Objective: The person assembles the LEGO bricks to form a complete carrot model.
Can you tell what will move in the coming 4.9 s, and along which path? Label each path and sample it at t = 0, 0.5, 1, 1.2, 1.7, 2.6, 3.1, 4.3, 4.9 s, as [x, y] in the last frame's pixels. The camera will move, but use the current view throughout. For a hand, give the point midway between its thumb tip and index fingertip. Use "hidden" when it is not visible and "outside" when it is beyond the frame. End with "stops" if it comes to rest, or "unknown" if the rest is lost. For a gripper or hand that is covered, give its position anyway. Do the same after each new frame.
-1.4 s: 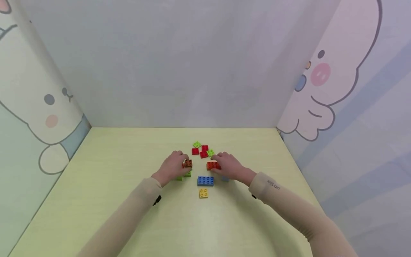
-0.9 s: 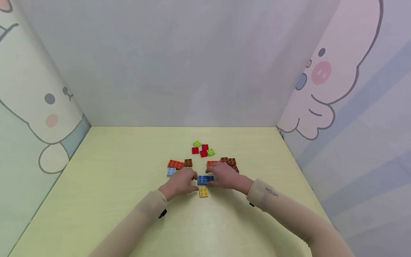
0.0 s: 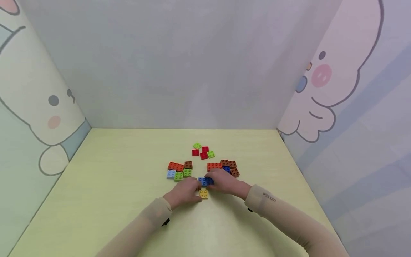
left hand: [201, 199] [199, 194] stops

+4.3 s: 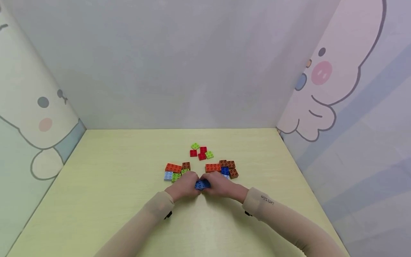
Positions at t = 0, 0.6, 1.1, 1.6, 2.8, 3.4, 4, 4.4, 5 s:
right hand: [200, 189] [200, 190] [201, 190] [201, 190] [208, 178] [209, 171] [209, 171] [207, 173] [207, 176]

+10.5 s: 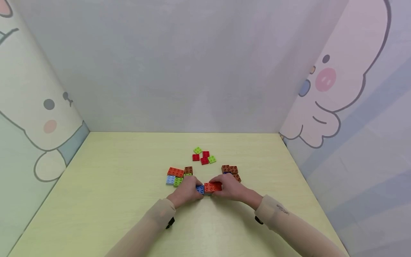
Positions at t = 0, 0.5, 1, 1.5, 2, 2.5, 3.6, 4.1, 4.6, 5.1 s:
long orange brick: [176, 172] [176, 172] [176, 172] [176, 172] [178, 173] [178, 174] [182, 170] [188, 182] [193, 187] [197, 188]
left hand: [203, 195] [203, 196] [199, 193] [186, 178] [177, 173] [177, 175] [183, 174] [191, 186] [195, 191] [199, 193]

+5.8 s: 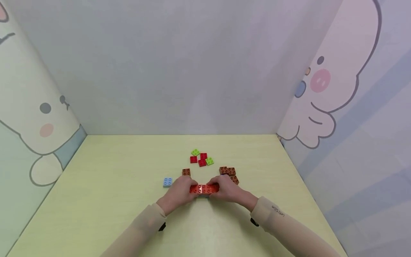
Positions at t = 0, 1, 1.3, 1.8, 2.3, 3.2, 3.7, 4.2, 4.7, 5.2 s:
right hand: [208, 194] [207, 194] [207, 194] [208, 194] [208, 195] [213, 193] [222, 183] [225, 170] [224, 172] [222, 171]

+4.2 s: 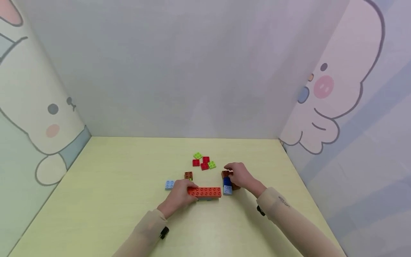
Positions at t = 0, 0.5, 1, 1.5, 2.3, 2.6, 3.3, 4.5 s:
small brown square brick: [225, 173] [226, 174] [225, 173] [226, 173] [221, 182] [220, 184] [218, 189] [218, 189]
right hand: [227, 173] [226, 175] [224, 174] [224, 175] [219, 184] [219, 187] [216, 191] [214, 193]

